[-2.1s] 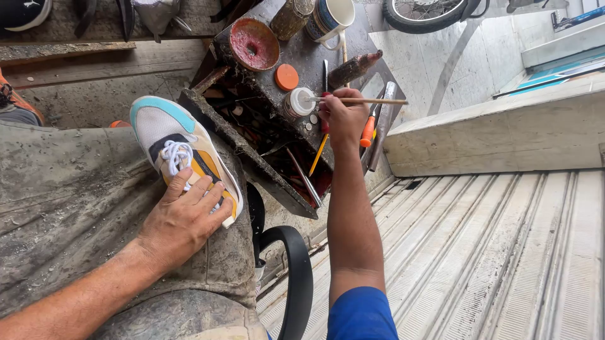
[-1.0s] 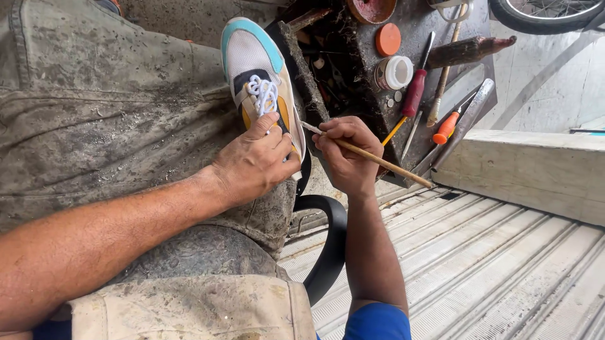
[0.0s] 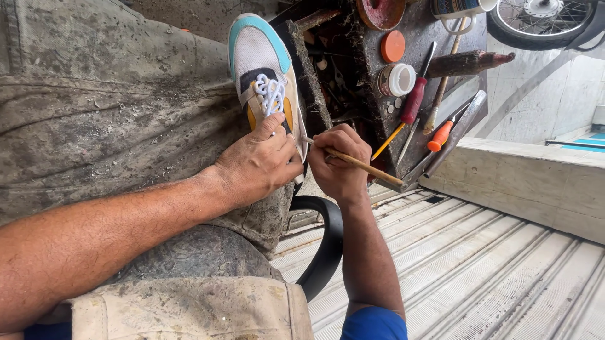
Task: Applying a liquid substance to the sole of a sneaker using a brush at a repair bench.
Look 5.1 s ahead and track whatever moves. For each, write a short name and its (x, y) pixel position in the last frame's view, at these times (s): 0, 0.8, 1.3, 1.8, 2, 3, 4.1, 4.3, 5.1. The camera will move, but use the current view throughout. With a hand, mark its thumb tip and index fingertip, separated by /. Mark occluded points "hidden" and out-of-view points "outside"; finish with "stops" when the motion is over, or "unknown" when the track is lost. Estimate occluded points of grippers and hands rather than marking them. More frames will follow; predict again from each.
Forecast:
thin wooden-handled brush: (354, 161) (354, 159) (356, 159) (348, 160) (341, 156) (360, 157) (350, 159) (347, 158) (355, 164)
right hand: (314, 141)/(316, 144) (314, 135)/(320, 143) (316, 136)/(321, 141) (312, 131)/(317, 137) (308, 125)/(311, 131) (318, 140)/(321, 145) (311, 132)/(316, 140) (311, 127)/(313, 134) (314, 145)/(315, 148)

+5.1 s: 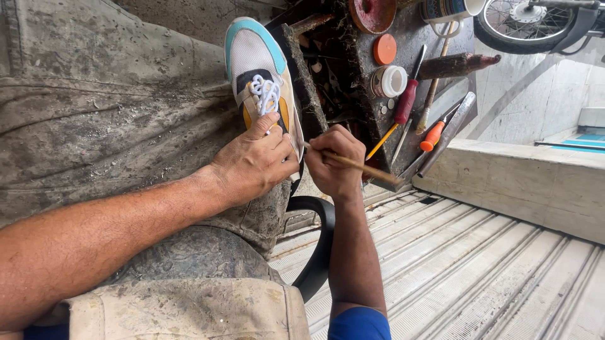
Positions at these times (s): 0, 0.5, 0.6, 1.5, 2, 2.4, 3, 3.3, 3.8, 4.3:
white, yellow and turquoise sneaker: (264, 93) (265, 93) (265, 93) (265, 96) (210, 89) (215, 88) (203, 86) stops
thin wooden-handled brush: (352, 162) (351, 151) (355, 155) (413, 147) (450, 99) (453, 103) (416, 138) (354, 147) (335, 153) (326, 152)
left hand: (284, 162)/(290, 153) (286, 163)/(292, 155) (285, 163)/(291, 155) (286, 161)/(285, 159) (282, 141)/(290, 142) (290, 154)/(298, 149) (288, 148)/(283, 150) (284, 148)/(284, 149) (281, 145)/(283, 146) (281, 144)/(286, 143)
right hand: (311, 144)/(312, 147) (312, 128)/(315, 134) (311, 132)/(316, 138) (364, 129)/(373, 134) (423, 89)/(429, 85) (425, 90)/(435, 88) (418, 117)/(404, 122) (311, 129)/(319, 133) (298, 129)/(297, 137) (287, 119)/(286, 128)

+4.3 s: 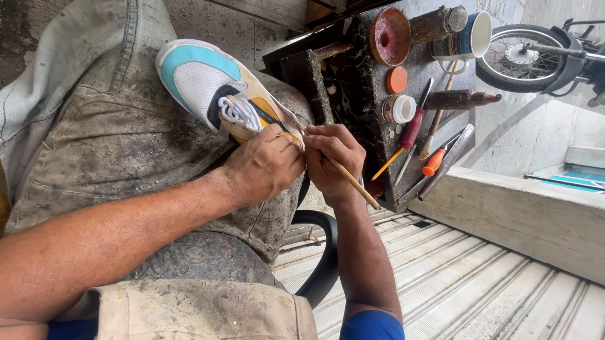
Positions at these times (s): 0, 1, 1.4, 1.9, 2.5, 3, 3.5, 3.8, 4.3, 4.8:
white, yellow and turquoise sneaker: (231, 99) (229, 99) (229, 100) (229, 101) (232, 108) (191, 160) (189, 160) (189, 160) (188, 160) (189, 155)
thin wooden-handled brush: (340, 168) (348, 150) (349, 149) (355, 140) (373, 144) (260, 192) (246, 195) (244, 199) (242, 197) (244, 185)
left hand: (297, 158)/(301, 157) (296, 161)/(303, 157) (295, 159)/(301, 157) (296, 161)/(301, 158) (297, 178)/(293, 180) (176, 239)/(201, 201) (184, 234)/(153, 186) (182, 243)/(168, 192) (190, 235)/(184, 167) (187, 234)/(182, 169)
right hand: (306, 135)/(305, 143) (307, 135)/(311, 143) (308, 137)/(307, 147) (319, 138)/(322, 140) (350, 150)/(340, 144) (240, 216)/(242, 195) (224, 219)/(227, 205) (218, 224)/(226, 201) (219, 224)/(229, 196) (218, 215)/(227, 194)

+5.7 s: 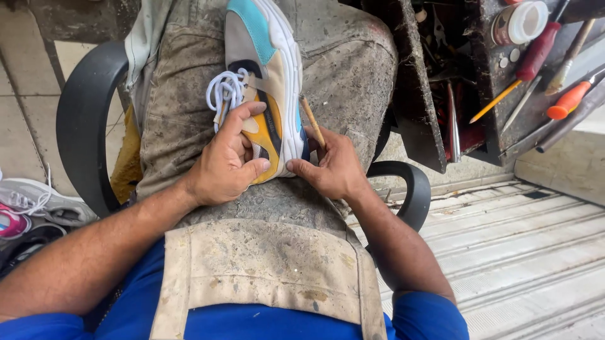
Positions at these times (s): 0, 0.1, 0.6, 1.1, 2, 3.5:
white, yellow and turquoise sneaker: (266, 91) (268, 91) (273, 84) (278, 85) (316, 31) hidden
thin wooden-handled brush: (316, 129) (325, 132) (341, 133) (338, 116) hidden hidden
left hand: (264, 164)/(260, 108) (270, 163)/(264, 105) (287, 154)/(287, 102) (281, 161)/(286, 96) (336, 96)/outside unknown
right hand: (291, 163)/(300, 142) (290, 165)/(299, 136) (297, 160)/(310, 122) (302, 138)/(312, 132) (346, 82)/(340, 30) unknown

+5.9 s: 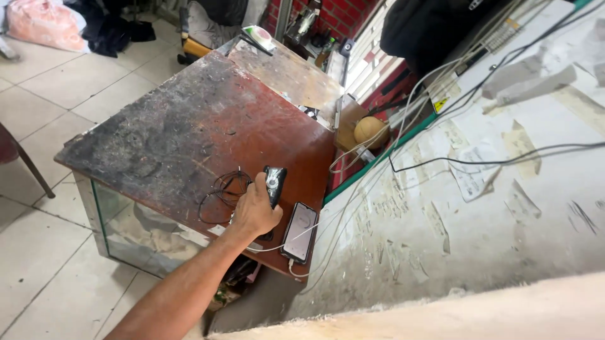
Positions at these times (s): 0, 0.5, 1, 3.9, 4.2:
black remote control: (272, 194) (282, 214) hidden hidden hidden
left hand: (277, 206)/(263, 174) (287, 243)/(283, 207) outside outside outside

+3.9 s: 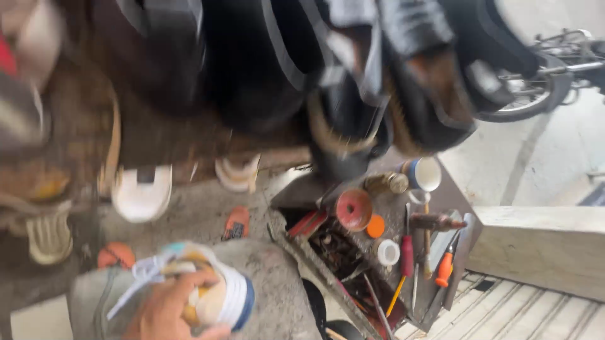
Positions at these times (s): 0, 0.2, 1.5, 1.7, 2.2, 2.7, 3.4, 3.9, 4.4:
white, yellow and turquoise sneaker: (200, 286) (205, 336) outside outside outside outside outside outside outside
thin wooden-handled brush: (337, 335) outside outside outside (319, 326) outside outside outside (435, 279)
left hand: (222, 330)/(214, 283) outside outside outside outside outside outside outside/(268, 325) outside/(267, 317)
right hand: outside/(370, 333) outside outside outside outside/(290, 320) outside outside outside (412, 272)/(413, 273)

